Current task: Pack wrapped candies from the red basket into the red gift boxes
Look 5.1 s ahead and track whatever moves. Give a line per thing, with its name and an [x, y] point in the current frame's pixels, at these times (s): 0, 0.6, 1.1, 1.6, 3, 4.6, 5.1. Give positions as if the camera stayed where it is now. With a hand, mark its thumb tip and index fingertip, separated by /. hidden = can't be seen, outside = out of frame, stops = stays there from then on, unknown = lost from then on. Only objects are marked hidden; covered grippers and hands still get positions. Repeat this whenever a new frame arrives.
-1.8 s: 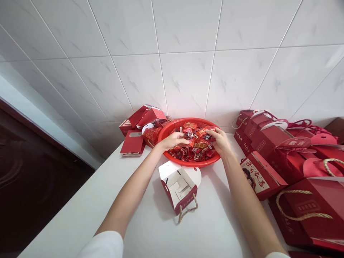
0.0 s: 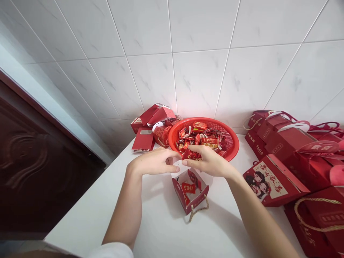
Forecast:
small dark red gift box with rope handle: [190, 191] [191, 195] [193, 199] [193, 202] [229, 212] outside outside
bunch of red wrapped candies: [191, 154] [188, 192] [191, 201] hidden hidden hidden hidden
right hand: [182, 162]/[191, 162] [202, 170]/[205, 170] [210, 216]/[212, 191] [202, 199]/[204, 176] [216, 206]/[215, 200] unknown

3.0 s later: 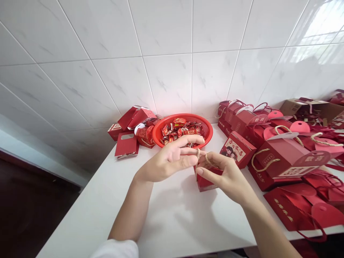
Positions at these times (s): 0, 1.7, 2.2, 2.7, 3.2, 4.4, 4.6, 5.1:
small dark red gift box with rope handle: [209, 174] [285, 114] stops
red gift box with slot handle: [127, 145] [127, 145] [127, 145] [125, 143] [148, 160] [178, 166] [183, 169] [183, 170]
left hand: [200, 159]/[207, 142] [172, 138]/[173, 129] [125, 146]/[117, 137] [114, 150]/[113, 145] [128, 146]/[138, 136] [175, 149]/[180, 155] [183, 151]/[190, 156] [175, 138]/[176, 137]

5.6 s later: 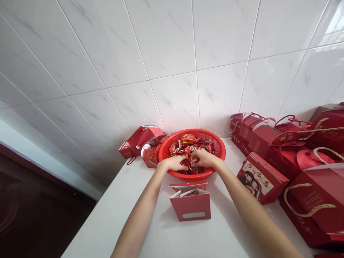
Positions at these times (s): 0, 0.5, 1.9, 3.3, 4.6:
left hand: [187, 170]/[189, 160] [191, 161]/[188, 160] [193, 162]/[192, 163] [193, 164]/[195, 164] [192, 147]/[186, 156]
right hand: [196, 166]/[191, 161] [193, 156]/[187, 152] [194, 149]/[194, 148] [200, 153]/[196, 147] [201, 141]/[200, 137]

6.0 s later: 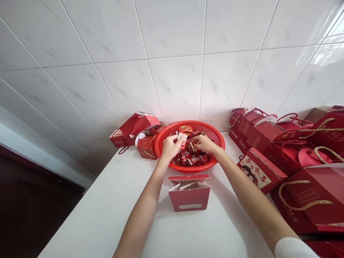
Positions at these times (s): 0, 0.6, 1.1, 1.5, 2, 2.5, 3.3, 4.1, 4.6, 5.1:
bunch of white and red wrapped candies: [182, 138] [181, 137] [178, 139] [178, 138] [178, 139] [177, 139] [178, 139] [173, 135] [170, 135] [170, 136]
left hand: [185, 135]/[177, 145] [184, 135]/[179, 144] [180, 132]/[180, 139] [181, 133]/[181, 138] [182, 133]/[181, 139] [181, 134]/[180, 138] [176, 131]/[179, 137] [178, 136]/[177, 136] [174, 133]/[173, 134] unknown
right hand: [196, 145]/[192, 146] [194, 152]/[189, 153] [195, 140]/[194, 138] [199, 141]/[192, 140] [187, 163]/[179, 154] [189, 149]/[183, 145] [192, 136]/[192, 130] [191, 132]/[190, 128] [180, 155]/[172, 150] [183, 133]/[180, 132]

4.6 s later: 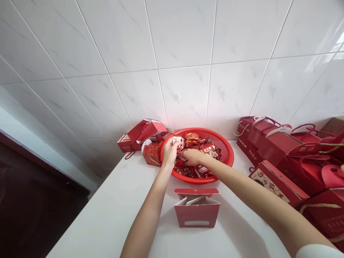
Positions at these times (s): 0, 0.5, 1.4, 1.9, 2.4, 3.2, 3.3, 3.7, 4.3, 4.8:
right hand: [186, 163]/[179, 158] [190, 141]/[187, 140] [210, 165]/[207, 168] [199, 176]/[187, 179] [200, 164]/[187, 151] [194, 176]/[187, 166] [194, 177]/[186, 165] [192, 173]/[189, 168] [188, 153]/[191, 152] [189, 151]/[191, 151]

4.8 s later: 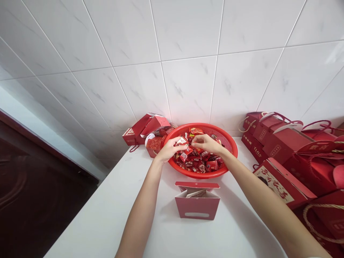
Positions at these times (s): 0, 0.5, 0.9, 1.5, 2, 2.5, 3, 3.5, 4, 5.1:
right hand: [191, 146]/[193, 146] [197, 173]/[192, 166] [197, 154]/[193, 156] [192, 137]/[193, 140] [190, 141]/[193, 141] [192, 142]/[194, 141] [208, 140]/[208, 137] [210, 139]/[208, 141] [202, 146]/[200, 146] [203, 152]/[204, 147]

